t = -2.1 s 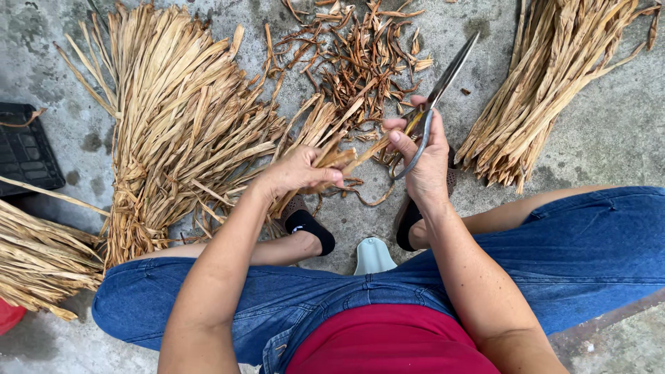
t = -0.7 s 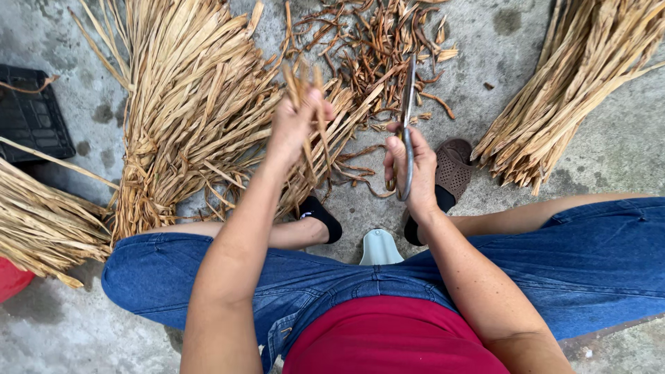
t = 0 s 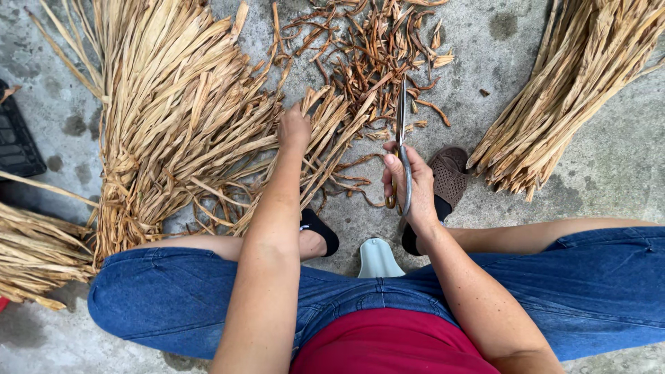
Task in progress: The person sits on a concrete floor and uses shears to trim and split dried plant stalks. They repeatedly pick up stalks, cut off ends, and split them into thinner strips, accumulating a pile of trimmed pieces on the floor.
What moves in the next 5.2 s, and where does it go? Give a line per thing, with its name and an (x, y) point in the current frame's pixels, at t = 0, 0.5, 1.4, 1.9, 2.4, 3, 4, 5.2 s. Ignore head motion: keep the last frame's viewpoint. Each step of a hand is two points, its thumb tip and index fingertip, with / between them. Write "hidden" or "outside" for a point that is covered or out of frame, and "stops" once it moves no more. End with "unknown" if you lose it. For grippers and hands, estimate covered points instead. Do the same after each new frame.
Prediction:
large metal shears: (401, 141) (387, 150) (388, 188) (402, 178) (413, 164) (417, 153) (388, 185) (417, 167)
handful of dried stalks: (301, 127) (293, 133) (341, 193) (342, 185) (306, 141) (328, 161) (322, 169) (329, 200)
left hand: (311, 113)/(300, 101) (311, 105)/(313, 101) (369, 176)/(361, 166) (366, 166)/(362, 157) (321, 141)/(318, 136) (353, 158)/(349, 158) (350, 161)/(346, 151) (349, 200)/(348, 195)
right hand: (388, 155)/(384, 149) (373, 165)/(377, 150) (371, 211)/(379, 177) (382, 195)/(387, 180) (398, 172)/(394, 167) (403, 163)/(398, 160) (372, 201)/(380, 186) (399, 175)/(398, 171)

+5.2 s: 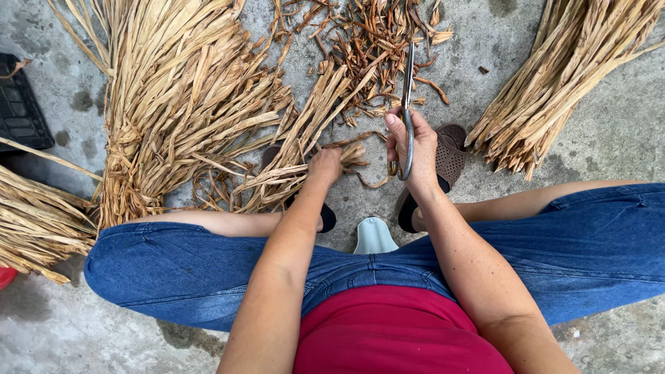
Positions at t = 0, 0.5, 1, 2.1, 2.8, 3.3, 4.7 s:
large metal shears: (406, 108) (417, 109) (407, 104) (432, 100) (374, 133) (395, 116) (438, 110)
handful of dried stalks: (324, 163) (302, 124) (328, 121) (357, 141) (336, 134) (328, 128) (342, 133)
left hand: (344, 163)/(343, 159) (323, 106)/(317, 112) (346, 120)/(340, 108) (383, 141)/(377, 135) (357, 118)/(355, 115) (336, 99)/(341, 98) (357, 132)/(349, 124)
right hand: (388, 116)/(388, 116) (398, 118)/(397, 116) (388, 111)/(388, 111) (398, 121)/(417, 97) (352, 150)/(373, 118) (376, 133)/(382, 120) (411, 113)/(425, 106)

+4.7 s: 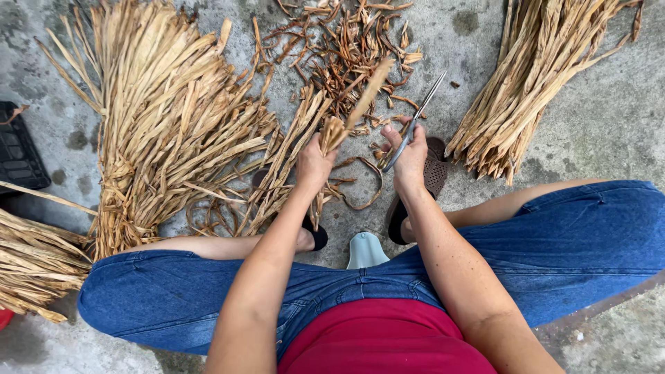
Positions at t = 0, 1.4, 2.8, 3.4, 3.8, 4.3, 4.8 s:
large metal shears: (412, 123) (345, 152) (374, 119) (370, 116) (351, 138) (350, 149) (349, 147)
handful of dried stalks: (325, 151) (309, 154) (297, 123) (297, 128) (296, 152) (307, 151) (305, 152)
left hand: (340, 148)/(332, 141) (325, 136)/(324, 135) (306, 116)/(299, 114) (313, 114)/(310, 113) (315, 135)/(316, 128) (329, 131)/(329, 128) (318, 130)/(319, 124)
right hand: (387, 127)/(401, 119) (328, 174)/(336, 138) (360, 126)/(357, 127) (355, 125)/(355, 126) (336, 154)/(344, 140) (329, 166)/(343, 138) (332, 165)/(334, 143)

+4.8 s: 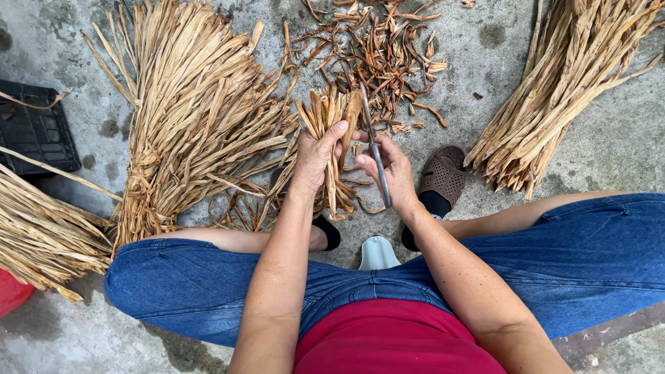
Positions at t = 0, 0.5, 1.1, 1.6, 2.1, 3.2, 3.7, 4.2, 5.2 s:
large metal shears: (373, 143) (372, 145) (374, 143) (373, 146) (374, 146) (374, 145) (406, 128) (406, 120) (370, 142)
handful of dried stalks: (329, 145) (328, 144) (333, 145) (331, 144) (333, 144) (341, 148) (294, 131) (331, 122) (325, 154)
left hand: (344, 125)/(346, 119) (346, 126)/(343, 119) (353, 127)/(349, 119) (351, 126)/(345, 119) (352, 126)/(347, 122) (363, 137)/(359, 134) (318, 113)/(312, 104) (342, 115)/(328, 100) (339, 131)/(346, 125)
right hand: (355, 159)/(359, 139) (350, 162)/(370, 130) (358, 160)/(359, 144) (355, 160)/(363, 138) (351, 161)/(370, 133) (353, 161)/(371, 135) (389, 134)/(389, 135) (391, 125)/(388, 127) (352, 157)/(369, 135)

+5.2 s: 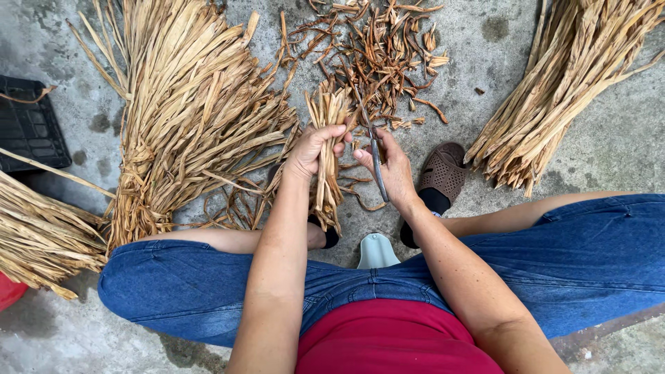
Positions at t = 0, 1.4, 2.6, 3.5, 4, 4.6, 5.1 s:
large metal shears: (373, 139) (382, 120) (383, 140) (379, 143) (378, 142) (393, 131) (386, 123)
handful of dried stalks: (326, 151) (315, 128) (339, 142) (338, 147) (338, 146) (282, 130) (310, 137)
left hand: (342, 127)/(348, 121) (318, 114)/(305, 104) (359, 132)/(353, 121) (355, 130)/(351, 117) (353, 130)/(347, 116) (289, 107)/(285, 104) (313, 124)/(304, 111)
right hand: (355, 154)/(372, 132) (366, 124)/(367, 127) (363, 151)/(380, 135) (358, 156)/(376, 131) (358, 155)/(371, 144) (378, 135)/(377, 138) (371, 126)/(371, 130)

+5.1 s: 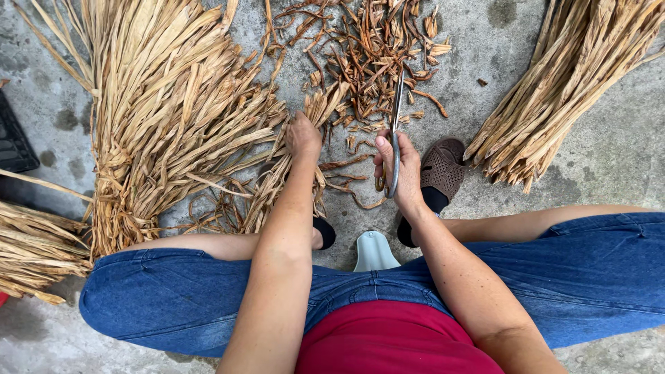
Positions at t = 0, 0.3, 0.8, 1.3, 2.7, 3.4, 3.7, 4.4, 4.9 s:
large metal shears: (394, 132) (389, 135) (386, 149) (380, 166) (412, 144) (403, 139) (396, 149) (382, 165) (392, 159)
handful of dried stalks: (309, 137) (308, 138) (318, 156) (339, 164) (327, 143) (319, 152) (325, 169) (340, 160) (329, 158)
left hand: (311, 123)/(301, 109) (321, 121)/(316, 117) (338, 148)/(336, 130) (356, 150)/(355, 138) (339, 134)/(334, 129) (340, 138)/(339, 125) (347, 163)/(347, 142) (357, 143)/(351, 131) (348, 154)/(341, 146)
right hand: (378, 137)/(377, 138) (374, 143)/(376, 139) (366, 163)/(379, 147) (357, 181)/(383, 148) (398, 144)/(393, 149) (386, 144)/(387, 139) (379, 157)/(386, 147) (359, 181)/(387, 148) (372, 170)/(380, 158)

